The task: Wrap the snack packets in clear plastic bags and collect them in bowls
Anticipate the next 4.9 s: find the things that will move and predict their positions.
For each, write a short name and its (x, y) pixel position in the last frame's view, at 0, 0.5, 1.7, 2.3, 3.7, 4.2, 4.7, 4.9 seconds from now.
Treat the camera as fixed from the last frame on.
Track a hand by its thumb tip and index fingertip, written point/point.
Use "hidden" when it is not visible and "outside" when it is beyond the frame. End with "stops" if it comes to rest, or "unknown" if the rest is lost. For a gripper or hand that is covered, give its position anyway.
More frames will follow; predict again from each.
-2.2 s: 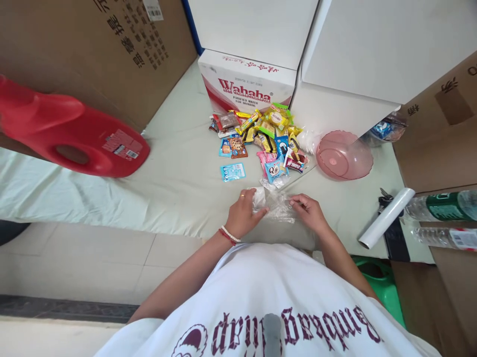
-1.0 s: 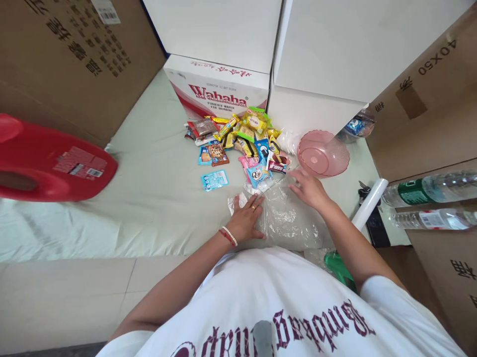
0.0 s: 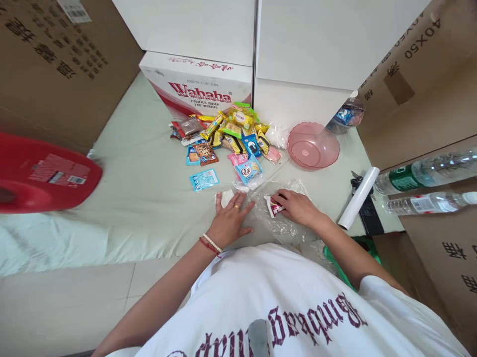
dark red and white snack packet: (274, 204) (276, 203) (276, 203) (266, 202) (272, 191) (305, 158) (302, 137) (298, 139)
clear plastic bag: (283, 213) (286, 209) (275, 197) (255, 199) (271, 190) (305, 158) (302, 137) (298, 139)
left hand: (251, 228)/(255, 205) (254, 234)/(259, 231) (245, 213)/(257, 203) (237, 200)/(240, 200) (270, 197)/(273, 197) (271, 208)/(272, 198) (203, 239)/(205, 240) (209, 229)/(212, 229)
right hand: (281, 208)/(271, 198) (308, 243)/(301, 222) (270, 181)/(265, 175) (276, 208)/(261, 208) (270, 210)/(275, 190) (315, 163)/(318, 154) (310, 126)/(315, 127) (279, 158)/(281, 160)

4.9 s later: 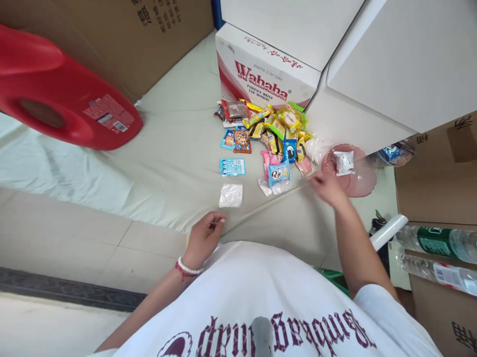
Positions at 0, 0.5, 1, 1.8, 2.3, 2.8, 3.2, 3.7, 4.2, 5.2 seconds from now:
clear plastic bag: (281, 187) (284, 212) (284, 223) (272, 218) (262, 219) (273, 214) (273, 213) (273, 210) (286, 215) (292, 211)
left hand: (226, 219)/(227, 220) (262, 214)/(263, 212) (280, 217)/(274, 220) (273, 201)/(263, 205) (263, 197)/(254, 200) (264, 199)/(258, 205) (273, 205)/(267, 210) (254, 199)/(247, 201) (264, 202)/(265, 194) (251, 218)/(244, 220)
right hand: (313, 173)/(314, 175) (299, 212)/(296, 212) (290, 212)/(288, 214) (278, 221)/(280, 215) (275, 211)/(274, 214) (282, 209)/(284, 211) (285, 212)/(282, 212) (300, 205)/(299, 206) (304, 204)/(304, 204) (331, 199)/(328, 204)

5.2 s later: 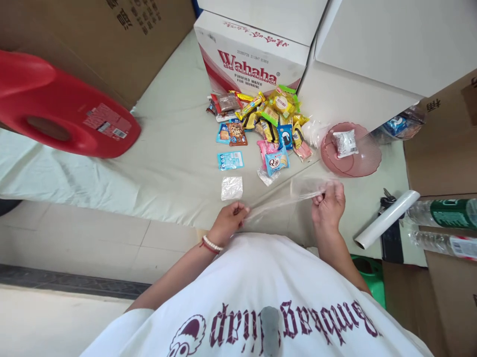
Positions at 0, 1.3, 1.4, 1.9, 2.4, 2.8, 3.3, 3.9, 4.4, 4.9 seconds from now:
light blue Q snack packet: (277, 161) (277, 161) (277, 161) (277, 161) (277, 161) (277, 161) (277, 161) (277, 161) (277, 161) (316, 155)
clear plastic bag: (291, 196) (289, 194) (285, 196) (288, 197) (292, 203) (284, 201) (279, 204) (280, 207) (280, 207) (284, 211)
left hand: (252, 207)/(246, 210) (271, 190)/(269, 194) (268, 189)/(266, 193) (274, 183)/(279, 193) (286, 205)/(281, 200) (258, 190)/(252, 192) (247, 190)/(246, 192) (260, 195)/(252, 178) (248, 206)/(257, 193) (250, 210)/(262, 193)
right hand: (329, 179)/(328, 186) (308, 186)/(299, 189) (299, 192)/(298, 194) (301, 189)/(300, 193) (315, 192)/(316, 196) (317, 194)/(316, 195) (316, 200)/(313, 199) (317, 196)/(315, 197) (313, 175)/(316, 173) (321, 160)/(324, 157)

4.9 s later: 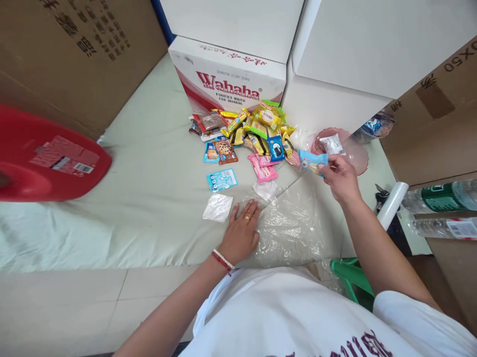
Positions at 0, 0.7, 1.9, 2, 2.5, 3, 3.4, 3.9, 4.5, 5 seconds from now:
light blue Q snack packet: (313, 162) (288, 216) (286, 218) (286, 218) (274, 215) (274, 214) (275, 213) (276, 213) (277, 214) (281, 215)
clear plastic bag: (289, 224) (282, 230) (284, 215) (284, 213) (281, 212) (280, 212) (282, 212) (285, 212) (285, 208) (285, 213)
left hand: (252, 231)/(263, 209) (243, 233)/(257, 215) (248, 202)/(247, 200) (256, 220)/(249, 212) (254, 229)/(259, 227) (256, 237)/(248, 241) (257, 221)/(257, 227) (257, 222)/(256, 228) (246, 195)/(241, 190) (258, 206)/(253, 208)
right hand: (318, 166)/(320, 163) (302, 225)/(293, 228) (312, 197)/(303, 191) (304, 190)/(296, 184) (279, 216)/(273, 215) (281, 212)/(277, 212) (282, 212)/(278, 211) (283, 212)/(278, 211) (284, 212)/(279, 211) (278, 190)/(278, 190)

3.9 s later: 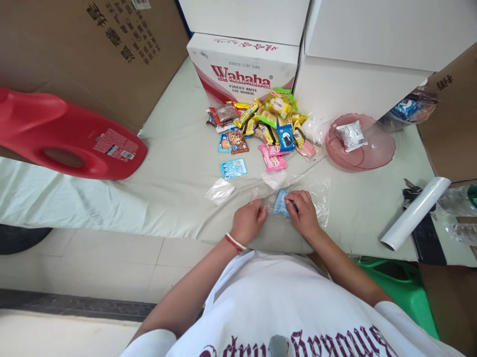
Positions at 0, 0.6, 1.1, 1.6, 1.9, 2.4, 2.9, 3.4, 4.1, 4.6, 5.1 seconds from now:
light blue Q snack packet: (282, 202) (283, 204) (288, 205) (281, 199) (282, 196) (289, 200) (301, 198) (338, 148) stops
clear plastic bag: (288, 200) (287, 196) (289, 201) (278, 198) (291, 200) (296, 202) (302, 196) (338, 147) stops
clear plastic bag: (274, 179) (274, 179) (274, 179) (274, 179) (274, 179) (274, 179) (274, 179) (274, 179) (276, 181) (292, 189) (277, 192)
left hand: (263, 209)/(261, 215) (252, 183)/(248, 178) (265, 194)/(260, 196) (258, 187)/(254, 192) (279, 197)/(286, 200) (287, 203)/(279, 185) (293, 218)/(297, 192) (241, 230)/(240, 223) (254, 207)/(257, 205) (287, 205)/(285, 199) (277, 197)/(279, 201)
right hand: (288, 201)/(284, 200) (289, 201)/(285, 200) (286, 180)/(286, 180) (284, 212)/(272, 206) (276, 222)/(271, 214) (310, 207)/(306, 204) (308, 197)/(304, 192) (347, 128)/(342, 137) (279, 184)/(279, 189) (294, 198)/(298, 200) (286, 197)/(289, 200)

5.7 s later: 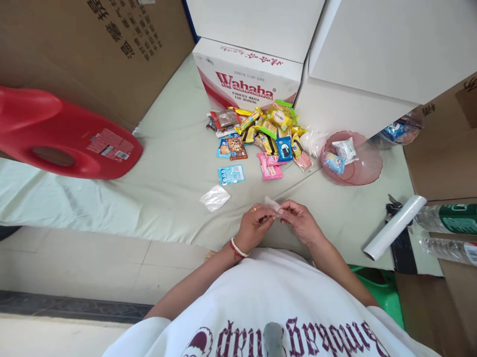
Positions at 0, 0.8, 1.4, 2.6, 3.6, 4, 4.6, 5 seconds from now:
clear plastic bag: (273, 206) (288, 216) (284, 206) (283, 209) (274, 213) (272, 209) (262, 218) (264, 215)
left hand: (276, 216)/(276, 219) (276, 213)/(269, 220) (266, 215)/(266, 219) (265, 209)/(268, 210) (277, 213)/(269, 195) (273, 235)/(277, 230) (228, 240)/(224, 233) (249, 208)/(245, 212)
right hand: (279, 211)/(279, 214) (300, 206)/(301, 212) (281, 210)/(284, 214) (300, 215)/(298, 217) (293, 224)/(294, 228) (290, 229)/(291, 233) (307, 237)/(307, 233) (275, 200)/(277, 202)

